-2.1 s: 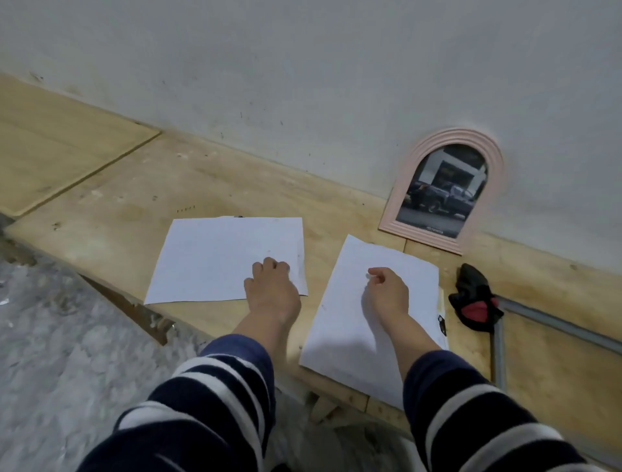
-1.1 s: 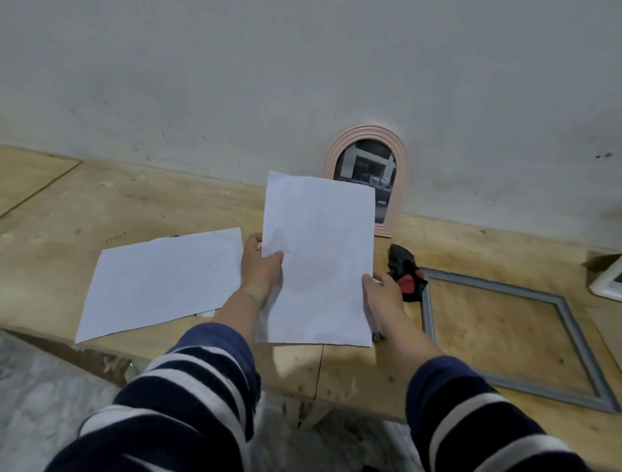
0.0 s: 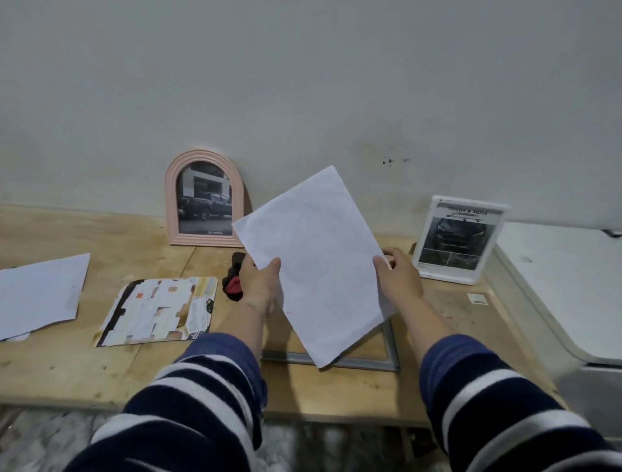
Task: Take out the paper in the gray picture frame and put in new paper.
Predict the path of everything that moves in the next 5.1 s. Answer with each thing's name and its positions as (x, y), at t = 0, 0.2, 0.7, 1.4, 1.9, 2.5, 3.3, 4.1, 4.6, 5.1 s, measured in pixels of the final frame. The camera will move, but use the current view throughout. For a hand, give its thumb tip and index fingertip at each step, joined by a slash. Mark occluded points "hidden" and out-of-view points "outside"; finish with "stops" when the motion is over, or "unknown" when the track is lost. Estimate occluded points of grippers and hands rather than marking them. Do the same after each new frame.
white paper sheet with dark logo print: (319, 265) (325, 255) (339, 256) (332, 312) (327, 315) (332, 320) stops
brown backing board: (471, 326) (471, 326) (471, 326) (471, 326) (471, 326) (471, 326) (465, 356) (413, 327) (330, 315) (326, 314)
left hand: (276, 260)/(270, 252) (280, 260)/(267, 252) (284, 275)/(265, 268) (257, 325)/(256, 310) (268, 332)/(262, 321) (321, 320)/(320, 299) (413, 362)/(405, 351) (360, 280)/(346, 284) (277, 305)/(259, 297) (273, 315)/(252, 307)
right hand: (378, 254)/(380, 251) (382, 276)/(417, 269) (385, 296)/(385, 289) (392, 328)/(394, 314) (369, 330)/(385, 312) (430, 345)/(438, 335) (528, 439)/(520, 436) (526, 368)/(516, 356) (408, 309)/(405, 302) (392, 299)/(396, 291)

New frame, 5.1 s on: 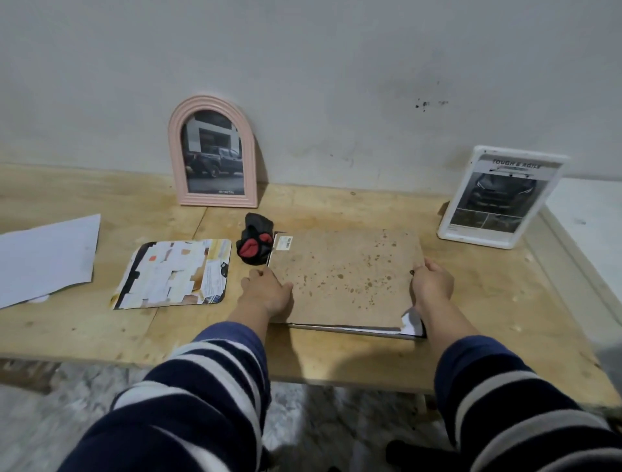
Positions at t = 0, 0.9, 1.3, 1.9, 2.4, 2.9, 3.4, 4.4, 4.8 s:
left hand: (289, 280)/(267, 271) (290, 283)/(266, 270) (307, 308)/(267, 269) (311, 311)/(302, 262) (335, 320)/(325, 271) (328, 320)/(323, 275) (382, 291)/(383, 264) (382, 260)/(381, 239) (381, 267)/(380, 239)
right hand: (419, 265)/(424, 256) (369, 297)/(397, 268) (351, 320)/(379, 276) (349, 317)/(377, 272) (347, 326)/(372, 274) (345, 322)/(364, 274) (423, 324)/(415, 288) (410, 282)/(410, 255) (401, 262)/(402, 240)

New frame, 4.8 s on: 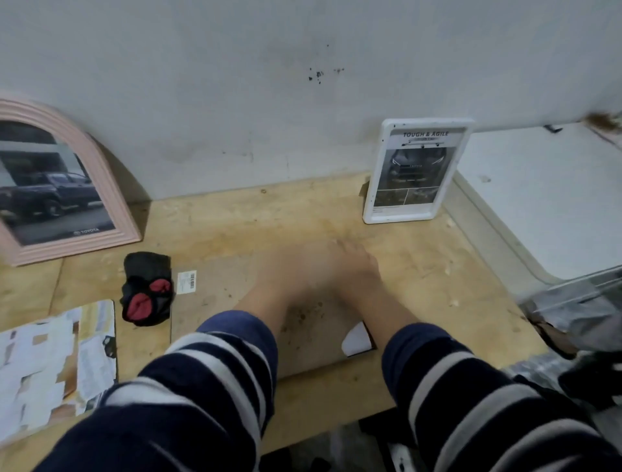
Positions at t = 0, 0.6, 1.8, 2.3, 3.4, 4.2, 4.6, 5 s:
left hand: (313, 279)/(305, 244) (305, 302)/(281, 247) (212, 285)/(190, 258) (225, 315)/(196, 262) (237, 280)/(219, 255) (245, 293)/(225, 262) (255, 293)/(223, 265) (225, 292)/(189, 273)
right hand: (333, 267)/(330, 240) (314, 297)/(306, 239) (248, 277)/(226, 249) (231, 309)/(221, 260) (252, 250)/(241, 259) (246, 261)/(245, 267) (250, 260)/(249, 254) (292, 277)/(300, 253)

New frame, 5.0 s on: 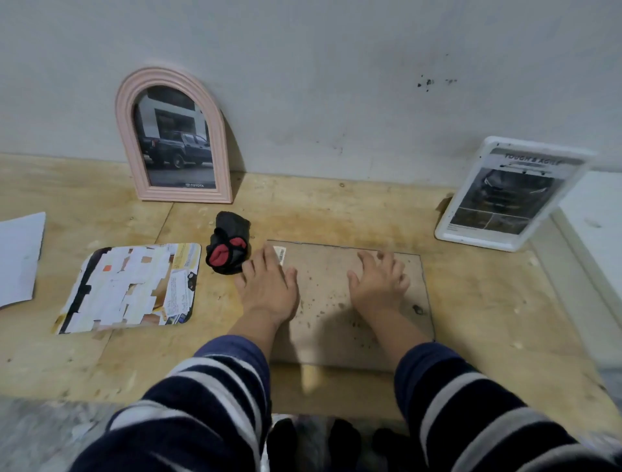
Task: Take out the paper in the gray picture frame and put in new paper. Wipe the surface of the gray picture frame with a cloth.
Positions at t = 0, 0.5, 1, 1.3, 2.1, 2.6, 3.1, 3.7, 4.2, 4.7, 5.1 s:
white paper sheet with dark logo print: hidden (409, 359) (419, 307) (396, 298) (341, 277) (331, 267) stops
brown backing board: (335, 304) (347, 318) (389, 281) (396, 254) hidden hidden hidden hidden hidden hidden hidden
gray picture frame: (335, 304) (345, 313) (366, 259) (366, 215) (341, 276) (335, 273) (336, 268) stops
black and red cloth: (228, 243) (228, 243) (228, 243) (228, 243) (228, 243) (228, 243) (226, 244) (232, 230) (287, 227) (270, 223) (267, 250)
left hand: (290, 264)/(265, 239) (274, 268)/(260, 268) (246, 208)/(248, 213) (219, 190)/(257, 205) (247, 251)/(256, 278) (286, 298)/(254, 272) (273, 316)/(246, 281) (269, 317)/(246, 288) (271, 314)/(249, 282) (270, 312)/(248, 283) (271, 315)/(237, 278)
right hand: (352, 269)/(364, 249) (409, 294)/(426, 296) (463, 231)/(436, 237) (498, 217)/(449, 222) (439, 273)/(424, 296) (416, 276)/(420, 283) (236, 236)/(237, 221) (226, 230)/(227, 203) (297, 228)/(283, 206) (285, 232)/(262, 215) (276, 256)/(256, 238)

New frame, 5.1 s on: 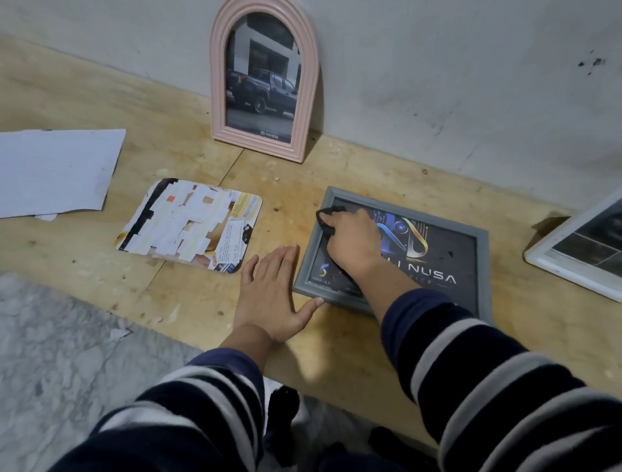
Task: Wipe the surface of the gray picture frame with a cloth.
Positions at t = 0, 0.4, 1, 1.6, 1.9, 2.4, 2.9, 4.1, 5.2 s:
black and red cloth: (328, 222) (321, 268) (354, 299) (350, 243) (345, 290) (414, 292) (392, 236) (422, 250) (489, 275)
left hand: (321, 292)/(293, 243) (322, 293)/(289, 238) (322, 296)/(307, 248) (324, 295)/(306, 251) (325, 296)/(307, 251) (367, 311)/(338, 254) (372, 308)/(340, 253) (372, 306)/(339, 253) (425, 323)/(390, 264)
right hand: (338, 231)/(321, 206) (334, 265)/(310, 237) (354, 257)/(342, 252) (365, 232)/(347, 222) (356, 273)/(340, 267) (403, 252)/(391, 240) (390, 227)/(373, 217) (415, 233)/(394, 231) (462, 251)/(450, 232)

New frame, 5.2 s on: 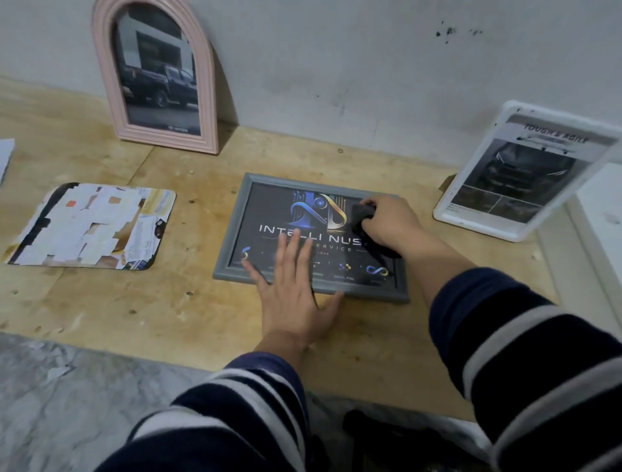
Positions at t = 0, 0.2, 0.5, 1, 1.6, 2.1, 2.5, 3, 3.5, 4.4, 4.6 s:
black and red cloth: (365, 224) (351, 216) (342, 233) (364, 281) (365, 217) (361, 271) (404, 216) (391, 218) (397, 257) (441, 323) (414, 316)
left hand: (341, 290)/(305, 240) (347, 293)/(314, 241) (347, 293)/(313, 241) (348, 293)/(311, 242) (349, 288)/(316, 240) (347, 291)/(312, 244) (348, 290)/(315, 243) (347, 292)/(313, 246) (347, 291)/(313, 246) (346, 292)/(309, 238) (286, 288)/(233, 237)
right hand: (369, 219)/(359, 205) (356, 205)/(344, 195) (353, 232)/(332, 219) (367, 272)/(339, 266) (377, 216)/(359, 209) (375, 267)/(354, 258) (418, 211)/(391, 200) (411, 218)/(387, 207) (415, 262)/(393, 251) (438, 296)/(427, 304) (405, 276)/(393, 278)

